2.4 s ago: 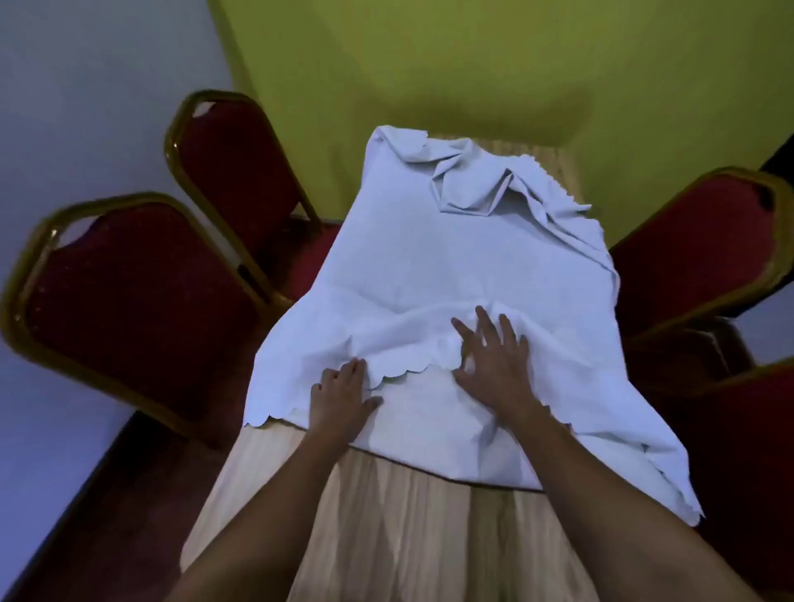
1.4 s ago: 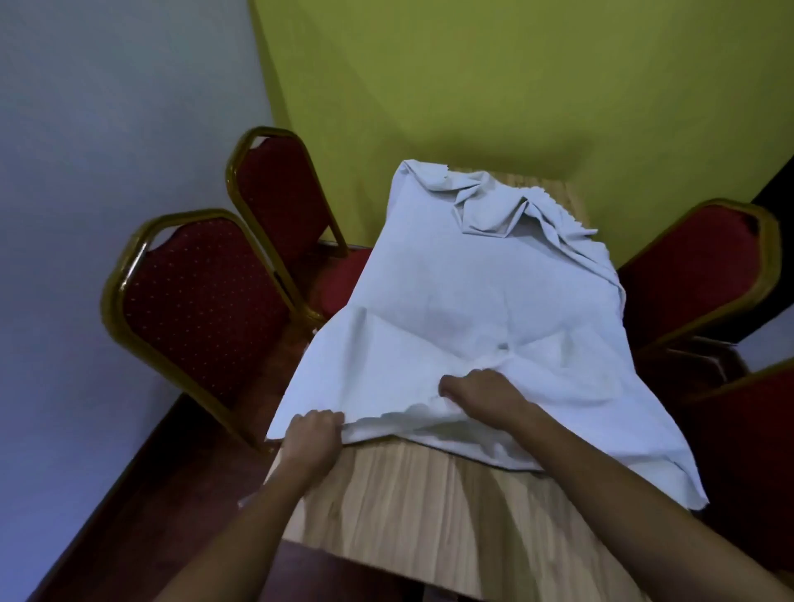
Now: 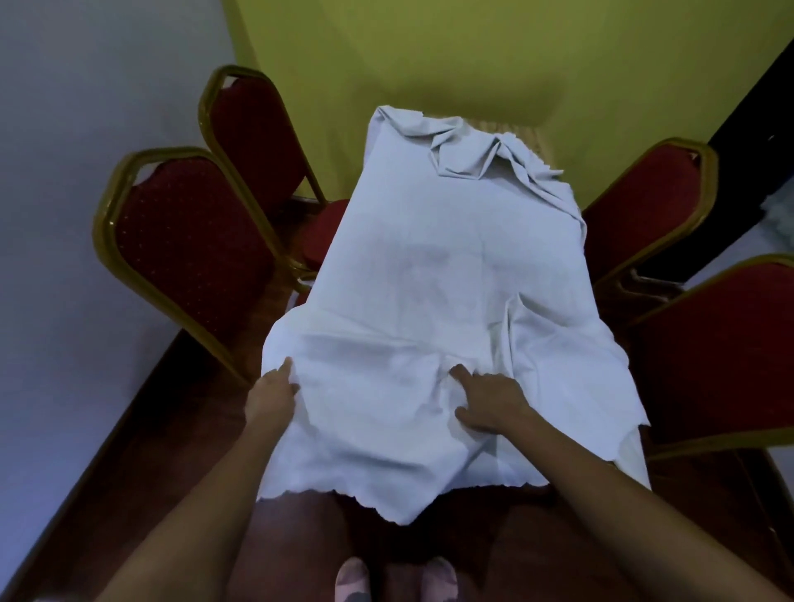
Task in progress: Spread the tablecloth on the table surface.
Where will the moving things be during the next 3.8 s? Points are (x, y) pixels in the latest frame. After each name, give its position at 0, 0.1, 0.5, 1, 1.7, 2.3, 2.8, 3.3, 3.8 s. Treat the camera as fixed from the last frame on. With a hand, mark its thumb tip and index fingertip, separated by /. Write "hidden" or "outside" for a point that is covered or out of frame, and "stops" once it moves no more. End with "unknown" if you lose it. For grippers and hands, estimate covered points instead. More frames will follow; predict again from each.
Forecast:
white scalloped tablecloth: (457, 310) (455, 314) (457, 320) (456, 334) (462, 319) (454, 336) (461, 307) (455, 321) (458, 311)
left hand: (292, 382)/(287, 357) (290, 388)/(282, 374) (273, 445)/(265, 449) (308, 352)/(305, 343) (414, 392)/(396, 366) (412, 388)/(396, 364) (286, 396)/(266, 399) (265, 465)/(260, 460) (420, 414)/(388, 422)
right hand: (456, 406)/(455, 365) (457, 395)/(460, 374) (477, 352)/(476, 333) (572, 406)/(587, 379) (651, 505)/(658, 511) (621, 418)/(628, 405) (497, 418)/(510, 395) (416, 435)/(419, 405) (479, 427)/(491, 388)

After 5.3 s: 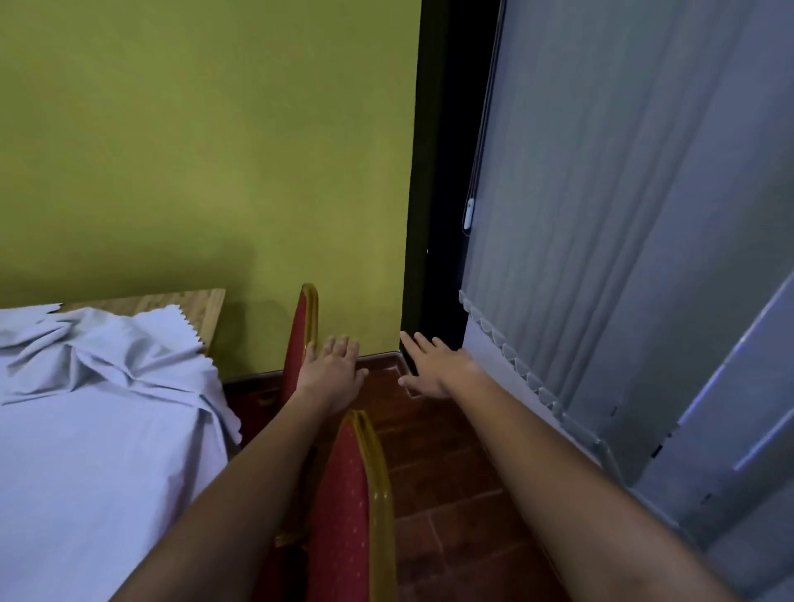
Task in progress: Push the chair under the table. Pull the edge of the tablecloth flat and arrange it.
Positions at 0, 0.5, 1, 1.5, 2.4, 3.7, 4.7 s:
white scalloped tablecloth: (93, 447) (93, 447) (93, 447) (93, 447) (93, 447) (92, 443) (76, 473)
left hand: (366, 365)/(354, 334) (396, 333)/(389, 306) (319, 263)/(299, 250) (300, 257)/(288, 245) (190, 319)/(162, 328) (196, 274)/(192, 275) (178, 302)/(147, 311)
right hand: (401, 376)/(404, 329) (435, 306)/(432, 277) (360, 261)/(350, 242) (328, 248)/(323, 232) (218, 297)/(194, 300) (189, 287)/(190, 288) (166, 298)/(169, 292)

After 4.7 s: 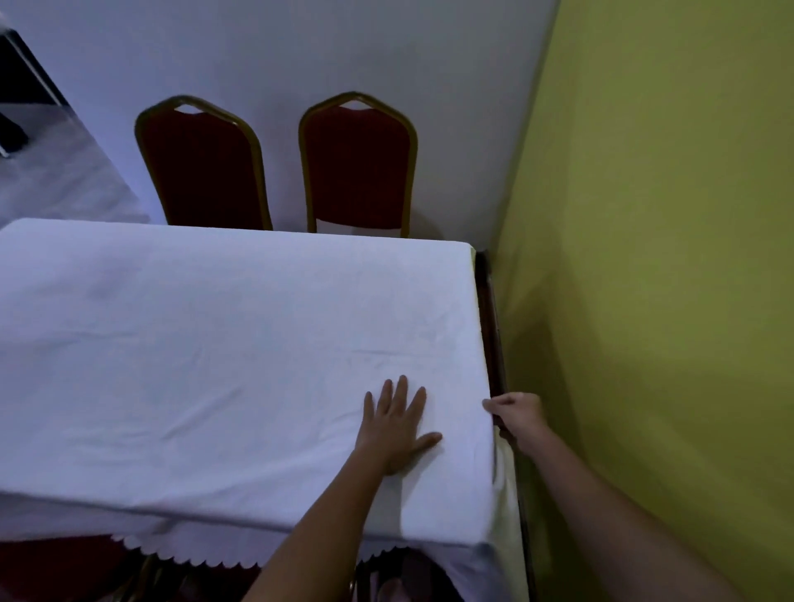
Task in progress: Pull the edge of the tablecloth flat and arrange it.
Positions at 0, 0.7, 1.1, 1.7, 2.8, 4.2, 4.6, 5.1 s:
white scalloped tablecloth: (242, 372) (266, 377) (286, 357) (310, 329) (333, 340) (288, 351) (283, 366) (297, 367)
left hand: (436, 433)/(418, 385) (421, 371)/(408, 340) (441, 321)/(421, 299) (465, 279)/(447, 261) (472, 249)/(465, 235) (467, 270)/(457, 252) (458, 327)/(451, 303) (471, 444)/(463, 405)
right hand: (480, 406)/(486, 408) (521, 394)/(523, 397) (465, 286)/(458, 299) (473, 263)/(466, 273) (505, 282)/(510, 276) (470, 277)/(467, 275) (470, 341)/(468, 330) (478, 497)/(467, 478)

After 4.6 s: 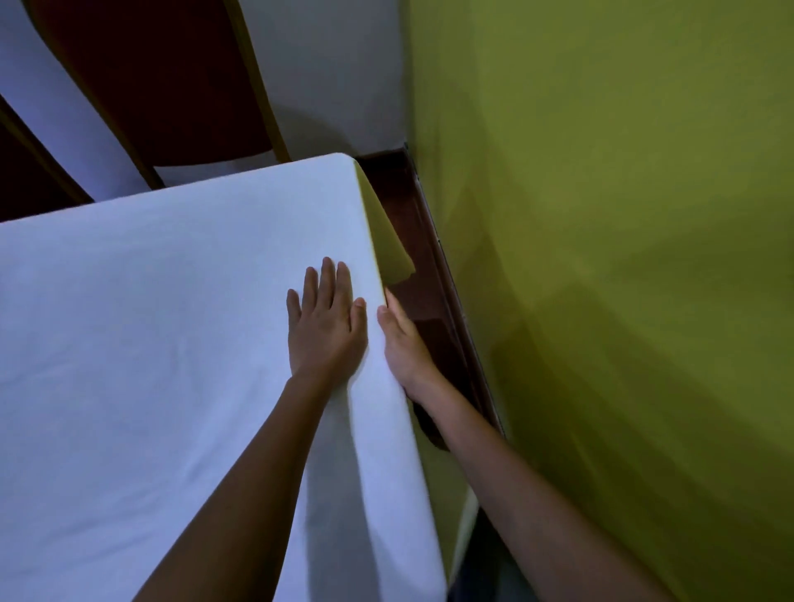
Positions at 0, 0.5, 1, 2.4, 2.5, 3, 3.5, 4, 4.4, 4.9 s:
white scalloped tablecloth: (167, 391) (182, 382) (170, 375) (58, 421) (58, 421) (58, 421) (58, 421) (58, 421) (58, 421) outside
left hand: (356, 298)/(339, 261) (404, 487)/(382, 428) (419, 521)/(395, 458) outside outside unknown
right hand: (380, 311)/(378, 290) (429, 561)/(412, 523) (435, 600)/(445, 573) outside/(374, 564) outside/(294, 572) outside outside outside outside outside

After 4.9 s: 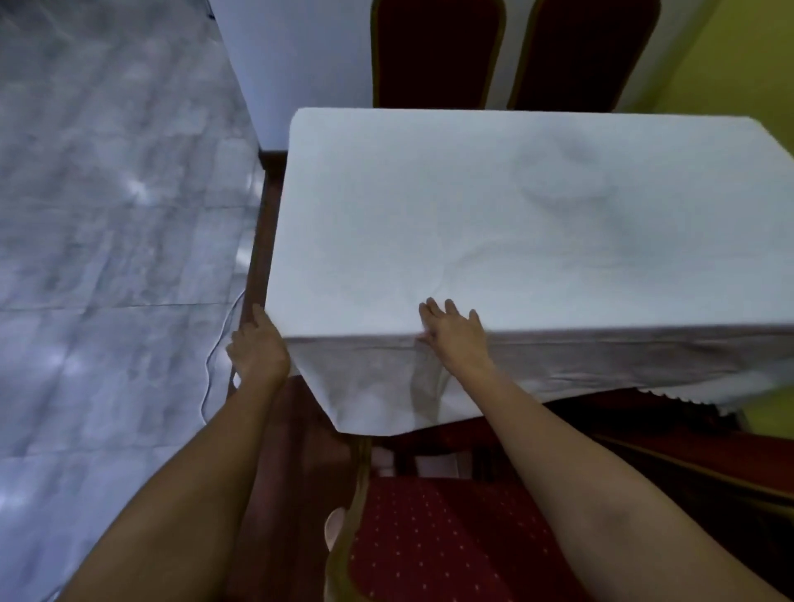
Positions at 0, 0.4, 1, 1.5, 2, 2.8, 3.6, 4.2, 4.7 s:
white scalloped tablecloth: (533, 248) (508, 245) (450, 235) (444, 226) (419, 217) (448, 208) (462, 219) (479, 263) (507, 259)
left hand: (267, 340)/(253, 308) (247, 342)/(251, 325) (176, 305)/(186, 292) (292, 312)/(292, 285) (294, 259)/(280, 235) (287, 125)/(297, 139) (283, 111)/(286, 123) (305, 119)/(300, 104) (344, 192)/(365, 182)
right hand: (420, 338)/(425, 307) (448, 361)/(434, 356) (366, 345)/(352, 327) (316, 303)/(342, 278) (331, 265)/(356, 245) (313, 152)/(329, 137) (313, 137)/(310, 139) (320, 151)/(344, 143) (376, 239)/(418, 251)

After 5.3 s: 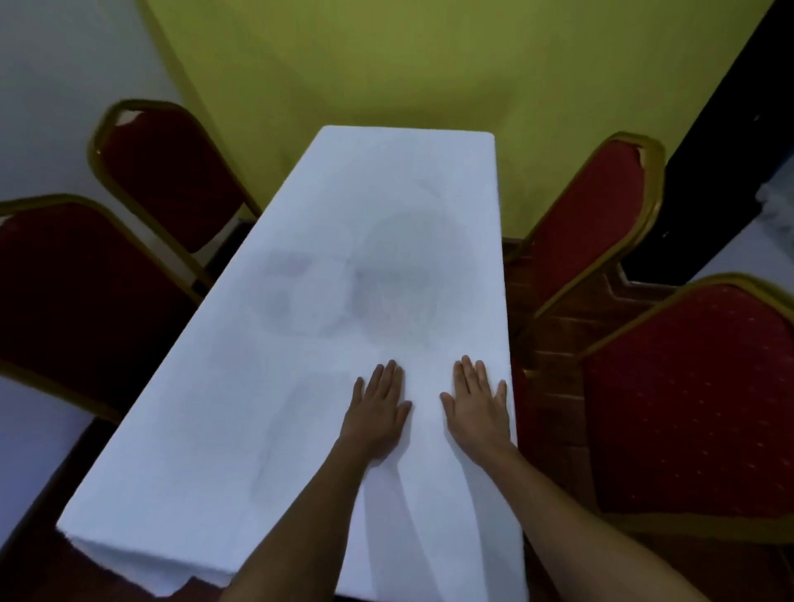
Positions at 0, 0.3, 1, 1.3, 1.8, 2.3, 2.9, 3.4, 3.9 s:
left hand: (408, 397)/(397, 362) (338, 331)/(336, 308) (236, 282)/(219, 271) (222, 291)/(204, 281) (391, 273)/(396, 261) (288, 218)/(280, 209) (290, 220)/(266, 209) (252, 256)/(241, 244) (214, 301)/(201, 288)
right hand: (446, 386)/(460, 359) (394, 348)/(407, 335) (312, 297)/(320, 274) (402, 289)/(416, 273) (467, 290)/(501, 292) (308, 235)/(315, 219) (447, 224)/(457, 213) (271, 296)/(287, 277) (443, 341)/(467, 325)

